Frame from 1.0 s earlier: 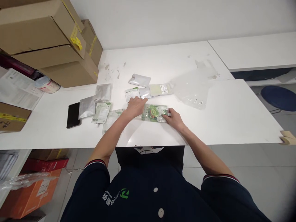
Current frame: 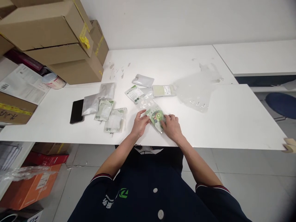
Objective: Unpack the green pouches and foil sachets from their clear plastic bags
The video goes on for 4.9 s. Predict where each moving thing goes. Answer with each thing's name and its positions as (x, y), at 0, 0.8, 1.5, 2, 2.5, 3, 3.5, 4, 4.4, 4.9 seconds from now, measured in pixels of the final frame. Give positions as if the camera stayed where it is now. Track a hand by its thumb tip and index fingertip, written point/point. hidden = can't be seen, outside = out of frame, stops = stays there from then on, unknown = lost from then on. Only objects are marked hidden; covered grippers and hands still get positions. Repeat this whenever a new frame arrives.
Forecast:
green pouch in clear plastic wrap: (154, 115) (150, 121) (144, 117) (130, 103) (118, 90) stops
clear plastic bag: (191, 90) (191, 90) (191, 90) (191, 90) (192, 87) (225, 83) (168, 101) (147, 115) (149, 114) (154, 114)
left hand: (149, 115)/(148, 110) (151, 112)/(147, 102) (142, 113)/(141, 108) unknown
right hand: (162, 121)/(164, 116) (156, 111)/(155, 102) (148, 104)/(151, 106) (161, 112)/(160, 110) (186, 100)/(192, 97) (253, 70)/(243, 73) (190, 94)/(190, 97) (158, 100)/(159, 102) (167, 97)/(168, 88) (168, 95)/(170, 87)

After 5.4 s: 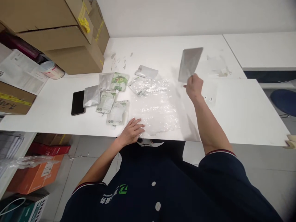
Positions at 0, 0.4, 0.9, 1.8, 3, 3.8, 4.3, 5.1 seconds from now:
foil sachet with pale green label: (190, 64) (158, 114) (159, 116) (159, 108) (152, 102) (156, 115) (151, 121) (146, 120)
clear plastic bag: (157, 108) (156, 113) (153, 109) (155, 104) (150, 102) (154, 113) (149, 115) (146, 118)
left hand: (137, 132)/(144, 131) (137, 130)/(143, 128) (141, 123)/(142, 123) (154, 111)/(157, 106) unknown
right hand: (188, 75)/(183, 77) (172, 119)/(167, 110) (175, 124)/(166, 120) (166, 103)/(168, 96) (163, 94)/(166, 94) (164, 120)/(164, 115) (160, 120)/(161, 111) (150, 109)/(151, 110)

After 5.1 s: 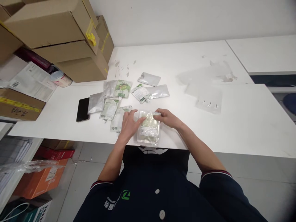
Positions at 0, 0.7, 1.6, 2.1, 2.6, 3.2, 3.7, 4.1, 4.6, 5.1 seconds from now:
foil sachet with pale green label: (149, 129) (134, 115) stops
foil sachet with pale green label: (159, 92) (159, 92) (159, 92) (159, 92) (159, 92) (159, 92) (155, 92) (217, 81) (182, 115) (168, 129)
clear plastic bag: (149, 128) (134, 115) stops
clear plastic bag: (200, 88) (200, 88) (209, 85) (181, 111) (165, 121) (156, 127) (164, 127) (168, 117) (174, 126) (176, 121)
left hand: (144, 117)/(138, 110) (143, 118)/(142, 109) (160, 114)/(159, 104) (170, 131)/(165, 108) (148, 108)/(149, 115) (139, 119)/(138, 127) (140, 121)/(137, 112) (144, 117)/(144, 111) (156, 137)/(162, 133) (152, 139)/(156, 141)
right hand: (152, 117)/(154, 118) (171, 102)/(170, 103) (239, 79)/(238, 92) (192, 93)/(201, 107) (186, 104)/(190, 107) (195, 101)/(195, 100) (165, 93)/(162, 93) (226, 91)/(220, 89) (193, 115)/(187, 113) (173, 126)/(169, 125)

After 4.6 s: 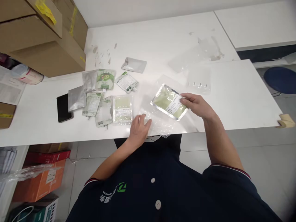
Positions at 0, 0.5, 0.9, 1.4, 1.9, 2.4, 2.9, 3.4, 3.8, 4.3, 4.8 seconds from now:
foil sachet with pale green label: (169, 102) (156, 118) (157, 122) (164, 106) (167, 106) (158, 103) (158, 100) (155, 108) (153, 105) (155, 110) (155, 109)
clear plastic bag: (162, 114) (163, 109) (163, 110) (166, 100) (170, 98) (159, 103) (158, 100) (155, 108) (154, 103) (155, 108) (155, 109)
left hand: (146, 127)/(152, 122) (142, 130)/(147, 131) (147, 128)/(147, 132) (154, 93)/(156, 92) (153, 108)/(161, 103) (148, 101)/(145, 102) (149, 97)/(149, 92) (160, 103)/(151, 98) (151, 94)/(147, 83) (152, 96)/(152, 89) (153, 100)/(149, 98)
right hand: (180, 100)/(175, 98) (162, 114)/(158, 114) (164, 118)/(161, 115) (173, 104)/(174, 101) (169, 111)/(171, 100) (172, 102)/(170, 103) (165, 95)/(167, 95) (161, 92)/(166, 94) (170, 91)/(172, 89) (161, 98)/(161, 90) (159, 96)/(162, 95)

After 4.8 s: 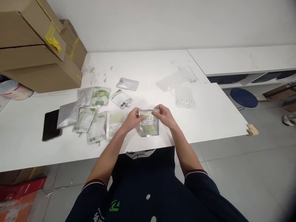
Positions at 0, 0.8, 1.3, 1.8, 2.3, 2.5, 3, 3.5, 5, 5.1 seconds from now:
foil sachet with pale green label: (149, 123) (149, 107) (134, 104) (118, 100) stops
green and white spout pouch: (121, 99) (120, 96) (98, 87) (146, 106) (153, 112) (155, 113) (155, 113) (155, 113) (165, 116) (176, 117)
clear plastic bag: (149, 123) (149, 107) (134, 104) (118, 100) stops
clear plastic bag with black marks: (185, 98) (185, 98) (185, 98) (182, 100) (176, 95) (173, 93) (156, 105) (147, 102) (141, 102) (143, 105)
left hand: (146, 115)/(143, 113) (125, 105)/(130, 102) (91, 91)/(89, 89) (134, 108)/(133, 106) (145, 111)/(143, 107) (152, 106)/(150, 103) (157, 109)/(157, 111) (144, 106)/(144, 105) (142, 115)/(141, 116) (149, 119)/(149, 120)
right hand: (152, 112)/(154, 111) (149, 100)/(151, 102) unknown

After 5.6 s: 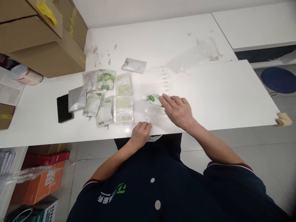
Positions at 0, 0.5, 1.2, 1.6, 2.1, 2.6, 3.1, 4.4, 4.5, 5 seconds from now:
green and white spout pouch: (156, 100) (153, 108) (155, 101) (154, 99) (152, 99) (154, 103) (151, 95) (161, 105) (159, 107) (157, 108)
clear plastic bag with black marks: (154, 93) (155, 94) (154, 93) (153, 91) (150, 91) (155, 97) (154, 94) (162, 99) (159, 102) (157, 103)
left hand: (152, 127)/(152, 126) (143, 120)/(145, 124) (142, 94)/(143, 97) (140, 96)/(143, 92) (141, 97)/(143, 93) (141, 116)/(148, 102) (146, 94)/(144, 96) (160, 98)/(154, 95) (155, 94)/(151, 89) (154, 95)/(154, 88)
right hand: (169, 107)/(159, 97) (158, 124)/(153, 111) (161, 94)/(159, 97) (160, 99)/(158, 89) (166, 104)/(158, 95) (170, 106)/(161, 105) (160, 90)/(159, 90) (167, 89)/(167, 91) (164, 90)/(164, 92) (161, 96)/(159, 89)

